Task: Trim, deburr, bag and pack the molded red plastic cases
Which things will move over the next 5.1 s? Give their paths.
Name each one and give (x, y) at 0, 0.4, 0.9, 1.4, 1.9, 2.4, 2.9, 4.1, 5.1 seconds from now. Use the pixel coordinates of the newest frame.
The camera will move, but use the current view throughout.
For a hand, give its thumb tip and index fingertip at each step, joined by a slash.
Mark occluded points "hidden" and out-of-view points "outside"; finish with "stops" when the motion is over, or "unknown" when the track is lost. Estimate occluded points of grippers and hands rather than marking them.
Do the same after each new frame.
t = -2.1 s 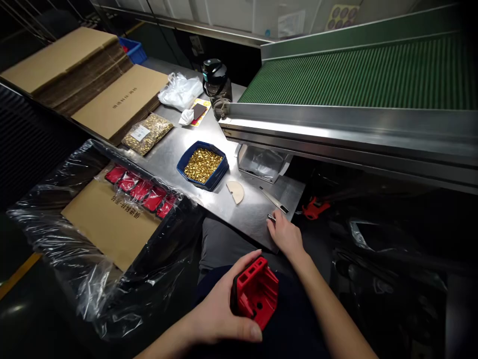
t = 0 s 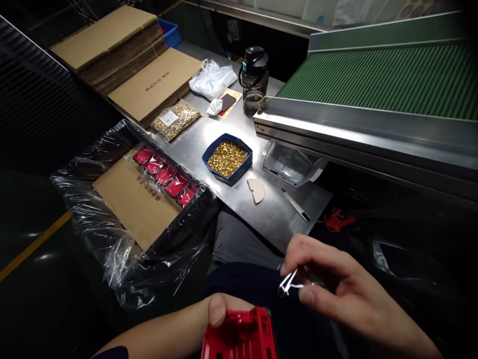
red plastic case with black trim: (240, 337) outside outside outside outside outside outside (262, 251) (227, 228)
small metal nail clippers: (288, 282) outside outside outside outside outside outside (273, 210) (273, 210)
beige half-round pad: (257, 189) (257, 189) (257, 189) (257, 189) (257, 189) (257, 189) (257, 189) (257, 189) (271, 219)
left hand: (214, 334)/(254, 355) outside outside outside outside outside outside (244, 226)/(270, 230) (211, 221)/(228, 222)
right hand: (296, 294)/(287, 282) outside outside outside outside outside outside (284, 262)/(261, 252) (262, 221)/(268, 220)

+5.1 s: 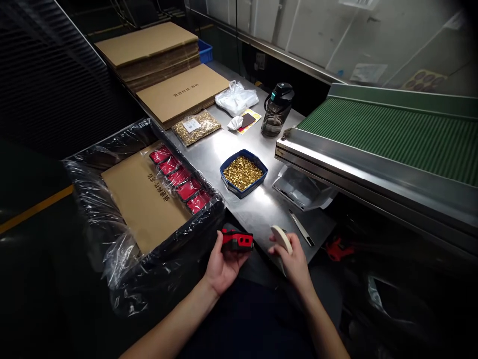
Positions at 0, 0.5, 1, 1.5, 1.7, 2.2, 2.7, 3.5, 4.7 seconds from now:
red plastic case with black trim: (238, 241) (263, 247) (278, 313) (267, 297) (267, 299) (270, 304) (277, 315) (272, 315) (271, 315)
beige half-round pad: (282, 239) (296, 256) (309, 273) (328, 301) (311, 329) (285, 329) (281, 339) (292, 340) (286, 343)
left hand: (223, 232)/(239, 236) (267, 260)/(258, 240) (268, 263)/(290, 274) (264, 262)/(278, 271) (265, 262)/(279, 269) (275, 269)/(288, 285) (288, 279)/(297, 304) (282, 278)/(290, 303) (281, 280)/(292, 304)
right hand: (274, 241)/(278, 240) (289, 251)/(277, 249) (297, 277)/(286, 271) (316, 305)/(308, 283) (302, 335)/(295, 319) (292, 346)/(286, 339) outside/(290, 354) (294, 357)/(289, 348) outside

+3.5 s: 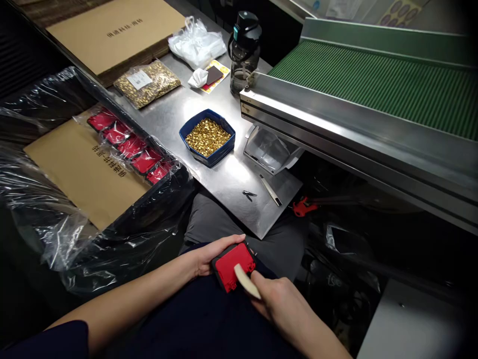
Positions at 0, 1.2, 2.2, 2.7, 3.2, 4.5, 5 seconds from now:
beige half-round pad: (247, 281) (241, 284) (242, 269) (238, 272) (240, 278) (240, 260) (230, 274)
left hand: (244, 234)/(251, 254) (243, 235)/(253, 254) (235, 232)/(247, 250) (234, 232)/(246, 247) (234, 233)/(245, 248) (228, 234)/(238, 244) (240, 235)/(247, 250)
right hand: (251, 293)/(247, 287) (248, 296)/(249, 295) (246, 280)/(244, 276) (242, 286)/(240, 281) (243, 285)/(240, 278) (241, 272)/(241, 271) (242, 293)/(245, 288)

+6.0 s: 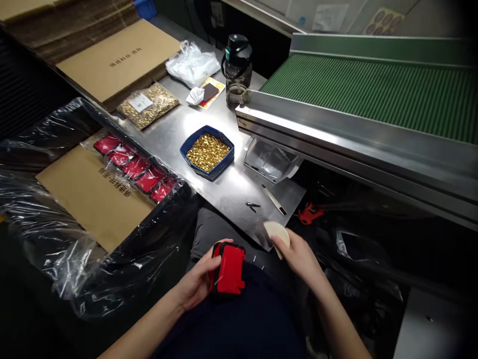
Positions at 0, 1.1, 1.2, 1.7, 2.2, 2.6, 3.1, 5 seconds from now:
red plastic case with black trim: (229, 268) (239, 239) (237, 248) (207, 266) (190, 277) (200, 264) (210, 246) (231, 209)
beige half-round pad: (276, 235) (235, 177) stops
orange air blow gun: (309, 214) (305, 217) (307, 220) (302, 304) (274, 301) (314, 261) (311, 215) (314, 215)
left hand: (223, 255)/(230, 242) (252, 255)/(242, 219) (244, 276)/(239, 222) (215, 276)/(209, 235) (199, 293)/(204, 246) (206, 282)/(210, 244) (207, 240)/(216, 240) (212, 205)/(213, 198)
right hand: (274, 235)/(275, 236) (315, 216)/(309, 204) (315, 220)/(308, 208) (311, 302)/(296, 298) (289, 297)/(289, 299) (329, 266)/(312, 254) (314, 215)/(319, 213) unknown

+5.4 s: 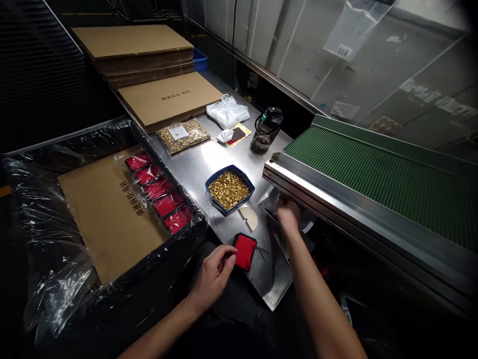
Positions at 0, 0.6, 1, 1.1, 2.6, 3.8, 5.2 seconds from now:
red plastic case with black trim: (244, 251) (244, 251) (244, 251) (244, 251) (241, 254) (243, 310) (245, 310)
small clear plastic bag: (272, 203) (293, 247) (316, 300) (322, 295) (224, 324) (249, 300) (247, 315)
left hand: (234, 257)/(238, 253) (290, 253)/(297, 240) (315, 279)/(310, 282) (315, 278)/(311, 277) (217, 304)/(201, 332) (244, 288)/(234, 305) (245, 306)/(239, 283)
right hand: (276, 197)/(279, 199) (298, 244)/(291, 245) (332, 317)/(319, 310) (335, 321)/(322, 318) (243, 262)/(246, 240) (256, 328)/(246, 315) (267, 323)/(261, 334)

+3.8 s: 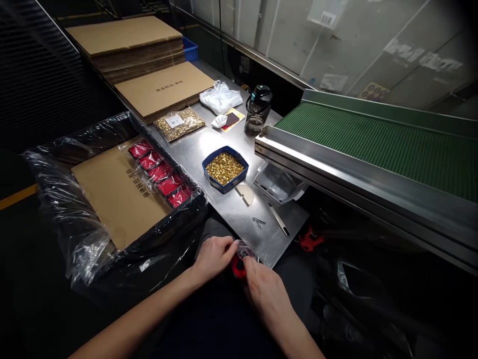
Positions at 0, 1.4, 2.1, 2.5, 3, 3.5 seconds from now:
red plastic case with black trim: (240, 265) (240, 263) (241, 270) (239, 272) (249, 278) (266, 259)
small clear plastic bag: (243, 255) (242, 266) (243, 275) (245, 284) (251, 285) (269, 257)
left hand: (239, 245)/(230, 259) (240, 259)/(235, 244) (241, 269)/(241, 252) (236, 266)/(236, 252) (243, 278)/(248, 262) (251, 261)/(261, 262)
right hand: (250, 277)/(242, 268) (258, 269)/(254, 280) (259, 282)/(254, 279) (259, 297)/(256, 294) (273, 295)/(265, 293) (295, 277)/(283, 277)

